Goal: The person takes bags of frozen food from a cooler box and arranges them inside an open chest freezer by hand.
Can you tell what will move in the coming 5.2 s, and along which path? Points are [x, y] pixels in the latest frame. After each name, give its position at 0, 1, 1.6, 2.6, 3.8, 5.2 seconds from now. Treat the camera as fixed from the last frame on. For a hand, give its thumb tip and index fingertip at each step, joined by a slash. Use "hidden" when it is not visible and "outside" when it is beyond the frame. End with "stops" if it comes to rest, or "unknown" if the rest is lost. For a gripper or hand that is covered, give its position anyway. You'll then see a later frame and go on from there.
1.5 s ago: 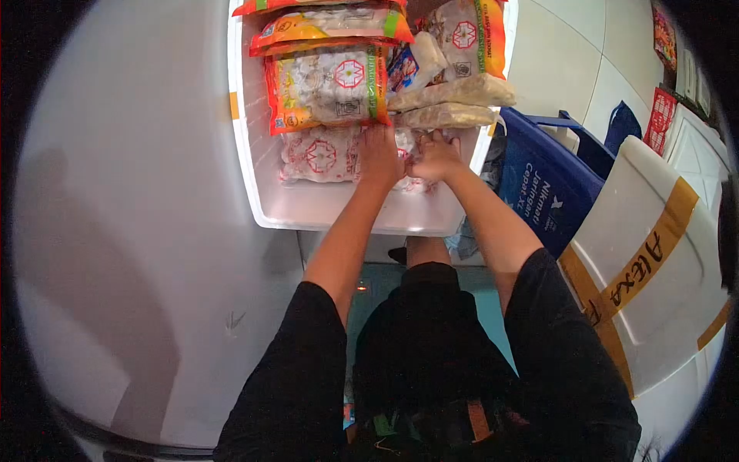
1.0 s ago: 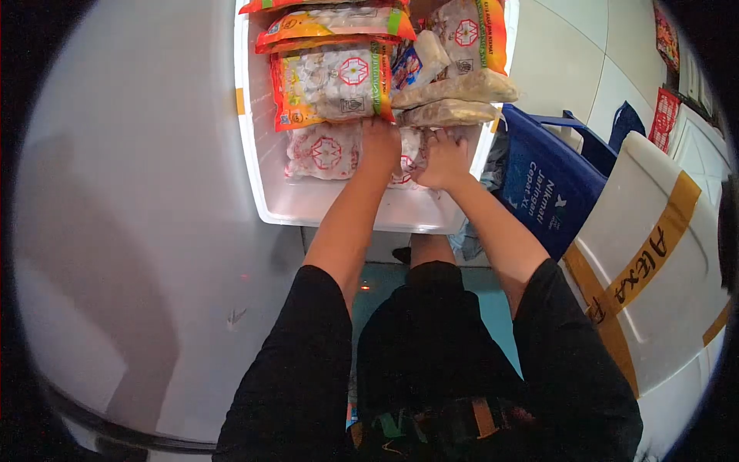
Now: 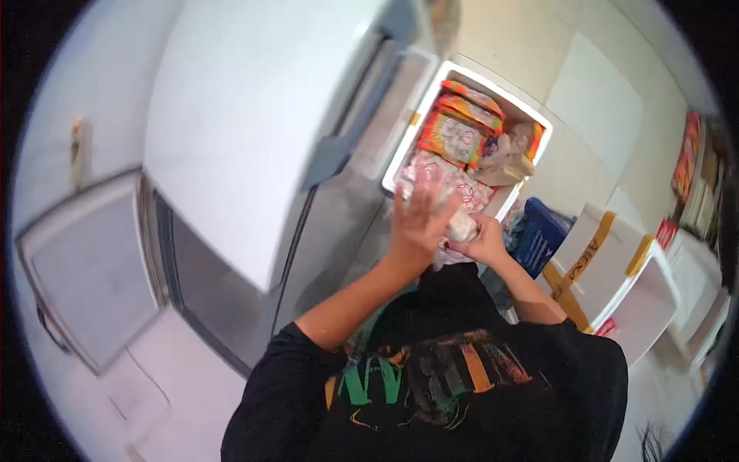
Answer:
white meatball bag with red logo: [455, 223] [367, 403] [410, 432] [461, 424] [414, 450] hidden
left hand: [444, 227]/[451, 192] [386, 403]/[383, 396] [424, 429]/[424, 429] [465, 421]/[463, 427] [406, 433]/[404, 428] [440, 240]/[442, 237]
right hand: [453, 247]/[460, 226] [391, 380]/[389, 369] [418, 411]/[424, 401] [425, 396]/[428, 395] [395, 405]/[397, 406] [480, 273]/[482, 271]

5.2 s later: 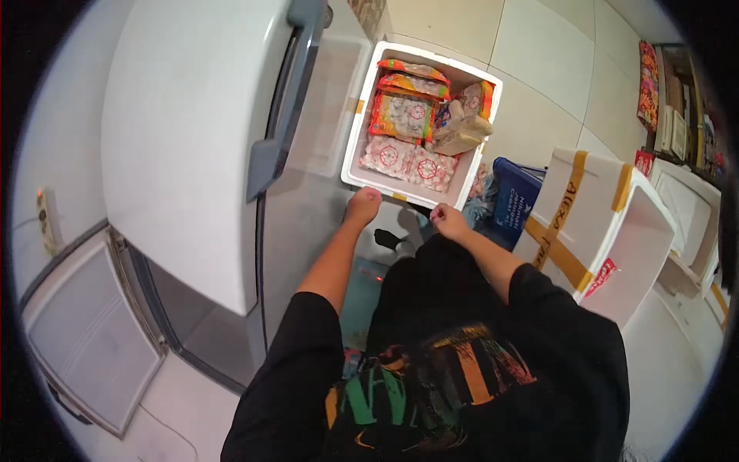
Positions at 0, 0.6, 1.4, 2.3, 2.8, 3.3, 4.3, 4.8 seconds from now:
white meatball bag with red logo: [388, 156] [386, 162] [396, 165] [424, 189] [428, 186] [428, 182] [437, 181] [422, 225]
left hand: [379, 197]/[378, 194] [381, 167]/[362, 149] [401, 172]/[380, 155] [382, 165]/[365, 150] [381, 170]/[364, 154] [382, 167]/[366, 155] [400, 170]/[383, 164] [423, 259]/[412, 234]
right hand: [434, 217]/[434, 215] [436, 213]/[437, 206] [426, 198]/[436, 170] [444, 205]/[443, 183] [444, 200]/[449, 180] [443, 197]/[446, 178] [451, 196]/[458, 179] [441, 239]/[438, 212]

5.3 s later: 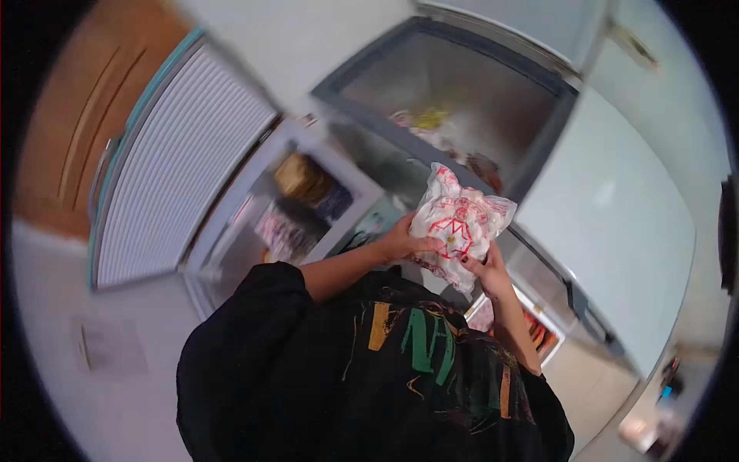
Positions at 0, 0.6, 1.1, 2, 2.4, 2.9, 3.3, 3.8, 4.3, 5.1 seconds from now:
white meatball bag with red logo: [457, 229] [260, 269] [260, 274] [262, 314] [271, 317] [258, 313] [262, 305] [262, 305] hidden hidden
left hand: [438, 248]/[439, 219] [214, 271]/[215, 267] [215, 283]/[219, 287] [239, 304]/[232, 308] [250, 314]/[245, 314] [242, 296]/[238, 290] [160, 253]/[166, 247] [221, 203]/[231, 199] [468, 229]/[466, 232] [544, 311]/[541, 310]
right hand: [461, 259]/[470, 232] [245, 272]/[249, 255] [237, 279]/[242, 268] [256, 273]/[257, 270] [258, 268]/[256, 266] [257, 260]/[254, 259] [201, 206]/[193, 219] [282, 217]/[284, 221] [501, 299]/[497, 303] [519, 342]/[518, 343]

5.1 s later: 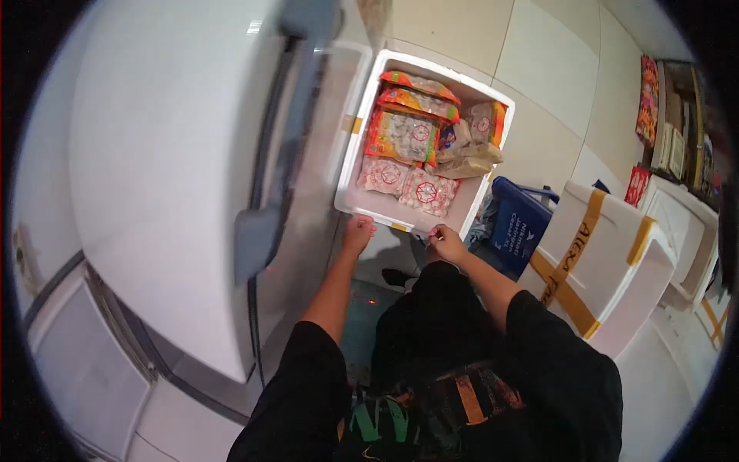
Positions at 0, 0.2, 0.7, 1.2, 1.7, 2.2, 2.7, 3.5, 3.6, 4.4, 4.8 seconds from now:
white meatball bag with red logo: [428, 192] [428, 192] [428, 191] [427, 192] [425, 195] [401, 199] [418, 224] [442, 261] [441, 252] [334, 392] [361, 413]
flat tan frozen food pack: [464, 169] [464, 169] [464, 169] [464, 169] [464, 169] [441, 171] [448, 174] [448, 174] [448, 174] hidden hidden
left hand: [370, 217]/[371, 219] [395, 200]/[394, 198] [418, 190]/[408, 177] [423, 186]/[413, 182] [422, 187]/[414, 181] [395, 188]/[392, 184] [388, 187]/[402, 191] [426, 314]/[415, 288] [425, 307]/[413, 281] outside outside
right hand: [431, 238]/[433, 236] [424, 211]/[427, 208] [436, 191]/[438, 195] [434, 193]/[436, 191] [438, 192]/[438, 192] [438, 191]/[453, 168] [441, 221]/[432, 213] [453, 313]/[454, 293] [453, 312]/[455, 293] outside/[324, 452] outside

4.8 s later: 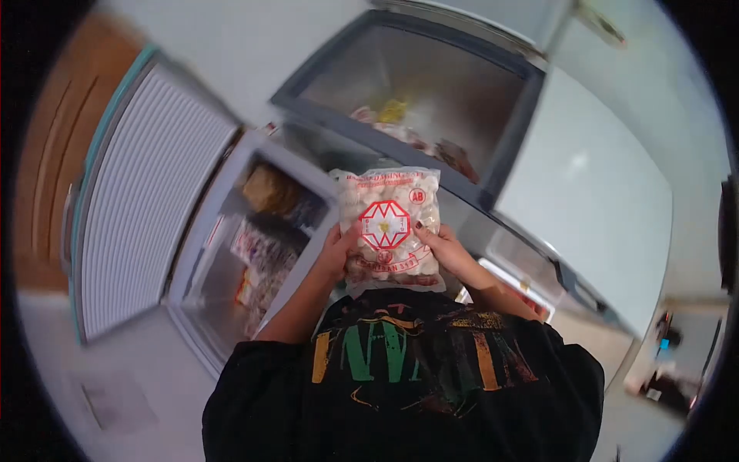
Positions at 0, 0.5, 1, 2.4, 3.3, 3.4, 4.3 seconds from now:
white meatball bag with red logo: [388, 228] [245, 384] [245, 380] [244, 395] [236, 407] [237, 408] [239, 392]
left hand: [356, 221]/[365, 215] [247, 390]/[244, 378] [254, 394]/[247, 380] [240, 401]/[242, 392] [246, 412]/[239, 405] [246, 416]/[240, 409] [248, 397]/[243, 390]
right hand: [417, 227]/[405, 230] [243, 387]/[244, 378] [243, 379]/[243, 370] [231, 393]/[231, 385] [233, 410]/[226, 402] [234, 406]/[230, 400] [231, 392]/[229, 386]

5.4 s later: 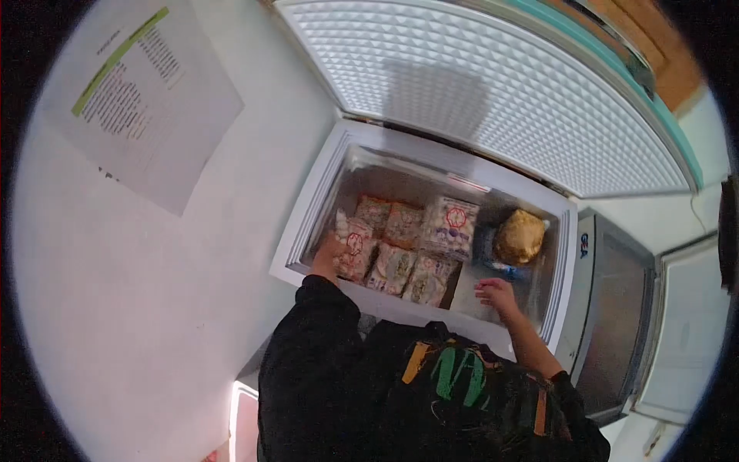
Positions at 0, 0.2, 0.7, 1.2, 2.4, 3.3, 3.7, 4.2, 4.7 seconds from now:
left hand: [348, 244]/[330, 227] [352, 246]/[335, 232] [362, 243]/[349, 235] [362, 236]/[354, 231] [520, 389]/[519, 388] [496, 387]/[498, 389] [492, 373]/[500, 376] [488, 372]/[495, 368] [494, 367]/[496, 365]
right hand: [483, 284]/[480, 282] [437, 276]/[434, 274] [401, 282]/[398, 281] [421, 269]/[417, 266] [487, 409]/[487, 406] [474, 399]/[476, 399] [468, 389]/[470, 388] [472, 390]/[474, 390] [478, 384]/[478, 383]

